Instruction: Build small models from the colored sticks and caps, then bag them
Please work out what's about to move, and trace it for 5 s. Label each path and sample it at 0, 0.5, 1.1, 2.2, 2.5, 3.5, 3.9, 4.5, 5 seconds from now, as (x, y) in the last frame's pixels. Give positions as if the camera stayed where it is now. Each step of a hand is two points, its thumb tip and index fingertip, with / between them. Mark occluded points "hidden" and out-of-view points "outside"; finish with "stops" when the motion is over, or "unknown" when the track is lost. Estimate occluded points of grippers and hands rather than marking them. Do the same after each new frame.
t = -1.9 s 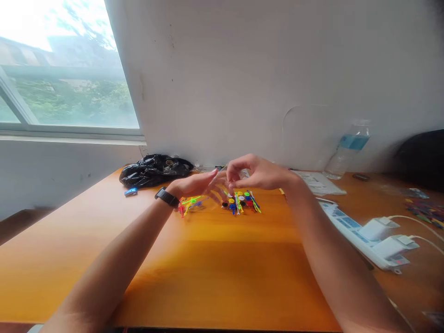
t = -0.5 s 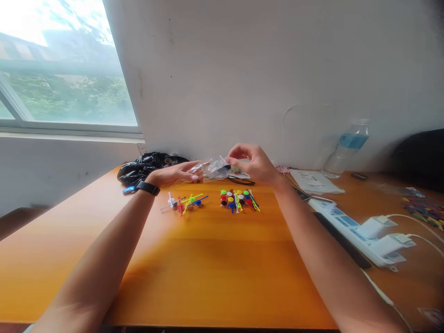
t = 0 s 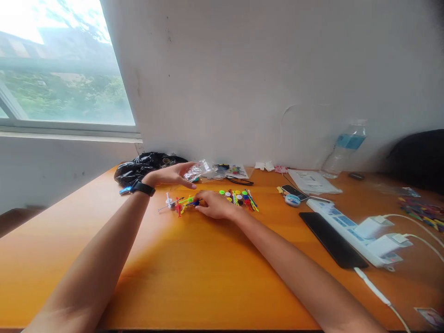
clear plastic bag: (198, 172) (205, 175) (227, 213) (221, 216) (220, 215) (226, 227) (225, 230) (224, 222) (217, 216)
blue stick-and-cap model: (196, 203) (225, 208) (242, 206) (223, 222) (219, 220) (224, 248) (222, 246) (223, 245) (220, 238)
green stick-and-cap model: (191, 200) (191, 200) (191, 200) (191, 200) (191, 200) (191, 200) (191, 198) (204, 178) (225, 179)
left hand: (198, 187)/(207, 166) (205, 197)/(213, 166) (225, 234)/(218, 189) (223, 229)/(220, 192) (222, 225)/(217, 189) (229, 252)/(233, 233) (228, 256)/(232, 237) (228, 247)/(230, 227) (227, 233)/(224, 217)
right hand: (198, 207)/(195, 204) (227, 212)/(224, 212) (245, 200)/(245, 199) (231, 216)/(231, 218) (233, 210)/(229, 217) (233, 172)/(231, 180) (200, 195)/(197, 192) (210, 174)/(211, 175) (231, 169)/(230, 170)

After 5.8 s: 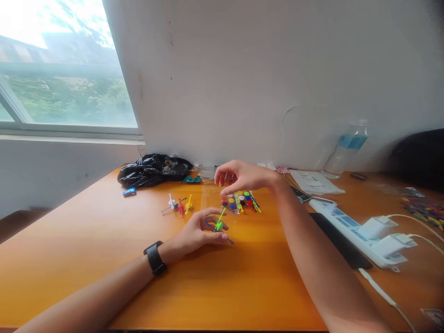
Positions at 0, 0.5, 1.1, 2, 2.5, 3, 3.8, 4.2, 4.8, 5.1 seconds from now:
clear plastic bag: (218, 214) (220, 210) (220, 209) (218, 237) (223, 268) (225, 276) (226, 276) (223, 267) (222, 254) (220, 252)
blue stick-and-cap model: (222, 234) (225, 229) (222, 228) (220, 257) (225, 287) (227, 299) (228, 294) (226, 284) (224, 270) (221, 270)
green stick-and-cap model: (219, 225) (225, 224) (221, 221) (222, 247) (227, 276) (229, 286) (230, 282) (227, 273) (224, 260) (222, 260)
yellow stick-and-cap model: (187, 205) (187, 205) (187, 205) (187, 205) (187, 205) (189, 206) (205, 185) (224, 189) (224, 201) (225, 202)
left hand: (230, 237)/(226, 216) (231, 234)/(231, 215) (232, 231)/(229, 225) (210, 202)/(210, 201) (219, 223)/(214, 222) (219, 225)/(219, 223) (225, 236)/(225, 230) (223, 234)/(223, 224) (220, 218)/(219, 213) (220, 219)/(219, 212)
right hand: (223, 196)/(220, 189) (229, 190)/(214, 186) (230, 188)/(217, 183) (214, 200)/(211, 201) (208, 201)/(195, 205) (208, 205)/(193, 211) (212, 190)/(207, 190) (226, 183)/(222, 181) (226, 194)/(222, 193) (225, 193)/(221, 193)

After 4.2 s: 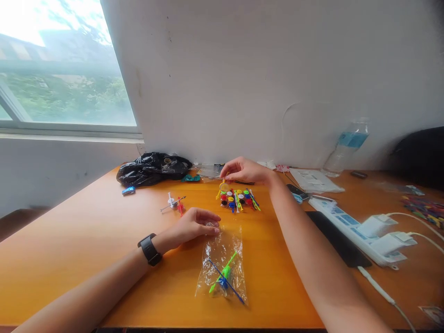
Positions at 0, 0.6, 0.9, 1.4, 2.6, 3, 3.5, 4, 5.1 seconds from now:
clear plastic bag: (222, 265) (220, 252) (218, 251) (217, 256) (212, 232) (207, 228) stops
blue stick-and-cap model: (224, 282) (222, 268) (220, 268) (219, 270) (213, 247) (202, 244) (202, 242) (205, 245) (210, 247)
green stick-and-cap model: (226, 271) (223, 259) (221, 258) (221, 262) (215, 238) (206, 236) (206, 234) (208, 235) (212, 237)
yellow stick-and-cap model: (223, 187) (222, 199) (223, 200) (222, 198) (209, 211) (197, 238) (199, 236) (200, 239) (200, 242)
left hand: (222, 232)/(222, 222) (219, 216)/(218, 211) (219, 217)/(218, 211) (218, 220)/(217, 219) (211, 200)/(210, 204) (208, 197)/(207, 199) (207, 198)/(206, 199) (207, 199)/(207, 201) (205, 197)/(202, 196)
right hand: (225, 181)/(221, 180) (224, 192)/(221, 192) (223, 192)/(220, 192) (222, 192)/(219, 192) (214, 203)/(208, 203) (217, 205)/(210, 195) (215, 202)/(209, 193) (207, 198)/(213, 193) (208, 199)/(214, 197)

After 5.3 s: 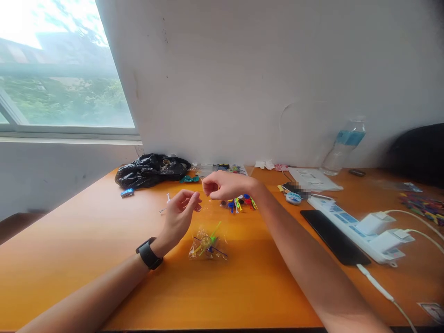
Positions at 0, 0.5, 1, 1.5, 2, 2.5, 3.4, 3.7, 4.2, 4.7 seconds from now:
clear plastic bag: (209, 230) (209, 223) (212, 222) (218, 219) (204, 200) (204, 201) (210, 205) (209, 205) (219, 213) (232, 248)
blue stick-and-cap model: (212, 249) (211, 242) (214, 237) (223, 230) (206, 216) (209, 221) (206, 223) (204, 223) (212, 234) (208, 262)
green stick-and-cap model: (213, 240) (212, 233) (216, 228) (222, 224) (214, 217) (206, 211) (208, 216) (208, 216) (217, 227) (217, 255)
yellow stick-and-cap model: (201, 245) (201, 240) (203, 238) (216, 236) hidden hidden hidden hidden (203, 228) (213, 253)
left hand: (200, 194)/(198, 200) (194, 192)/(195, 191) (201, 194)/(198, 190) (202, 195)/(202, 197) (207, 201)/(195, 188) (213, 210)/(201, 193) (212, 221)/(205, 196) (214, 228)/(204, 192) (223, 238)/(218, 198) (224, 283)/(237, 237)
right hand: (215, 199)/(212, 196) (218, 193)/(213, 193) (217, 197)/(211, 191) (216, 194)/(216, 192) (209, 186)/(210, 188) (211, 185)/(213, 189) (216, 191)/(219, 191) (215, 191)/(214, 189) (212, 169)/(213, 178) (186, 212)/(176, 211)

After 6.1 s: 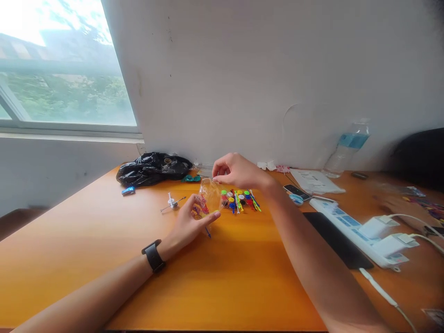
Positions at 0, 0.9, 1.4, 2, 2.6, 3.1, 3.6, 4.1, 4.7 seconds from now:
clear plastic bag: (208, 203) (208, 206) (216, 210) (215, 215) (215, 215) (216, 231) (218, 226) (217, 222) (213, 225)
blue stick-and-cap model: (206, 228) (215, 225) (217, 230) (221, 239) (220, 245) (219, 249) (219, 244) (218, 240) (214, 242)
green stick-and-cap model: hidden (215, 217) (221, 223) (222, 231) (223, 231) (222, 240) (222, 236) (221, 232) (217, 234)
yellow stick-and-cap model: hidden (209, 220) (212, 226) (215, 233) (214, 240) (213, 246) (212, 241) (211, 238) (207, 239)
red stick-and-cap model: (204, 205) (208, 210) (216, 215) (218, 224) (217, 225) (218, 232) (218, 228) (215, 224) (213, 226)
white stick-and-cap model: (171, 201) (171, 201) (171, 201) (171, 201) (171, 201) (171, 201) (169, 201) (168, 201) (185, 182)
left hand: (218, 211)/(206, 208) (225, 233)/(221, 222) (225, 221)/(222, 221) (225, 245)/(226, 228) (231, 246)/(230, 239) (220, 214)/(223, 212) (186, 179)/(187, 179) (172, 197)/(169, 187) (183, 178)/(177, 173)
right hand: (215, 180)/(216, 182) (215, 178)/(210, 179) (223, 205)/(209, 189) (221, 200)/(210, 190) (214, 196)/(213, 191) (212, 189)/(213, 191) (223, 200)/(220, 197) (220, 196)/(215, 187) (216, 196)/(212, 191)

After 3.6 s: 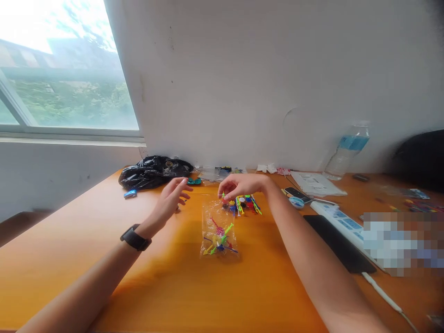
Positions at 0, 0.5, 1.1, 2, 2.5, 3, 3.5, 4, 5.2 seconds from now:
clear plastic bag: (219, 228) (219, 225) (215, 228) (206, 240) (208, 244) (210, 237) (214, 231) (212, 237) (215, 213)
blue stick-and-cap model: (221, 247) (220, 242) (216, 245) (208, 257) (209, 264) (210, 255) (215, 249) (212, 256) (218, 229)
green stick-and-cap model: (223, 239) (222, 235) (219, 237) (211, 248) (212, 254) (213, 245) (218, 242) (217, 247) (219, 223)
yellow stick-and-cap model: (214, 244) (213, 241) (209, 241) (201, 253) (202, 259) (204, 251) (207, 246) (206, 250) (209, 225)
red stick-and-cap model: (219, 230) (217, 227) (215, 228) (207, 239) (208, 243) (210, 237) (214, 232) (213, 237) (213, 216)
white stick-and-cap model: (171, 204) (170, 204) (187, 185) (201, 201) (203, 211) (206, 204) (212, 202) (215, 202) (217, 204)
left hand: (188, 182)/(189, 182) (174, 200)/(171, 190) (185, 181)/(179, 176) (200, 195)/(194, 192) (200, 195)/(201, 197) (204, 205)/(201, 200) (207, 207)/(205, 205) (206, 206)/(205, 209) (219, 237)/(220, 211)
right hand: (225, 203)/(221, 200) (221, 199)/(217, 190) (217, 199)/(214, 194) (212, 205)/(210, 196) (210, 206)/(207, 197) (216, 200)/(199, 192) (211, 195)/(205, 190) (214, 194)/(218, 191) (218, 194)/(210, 194)

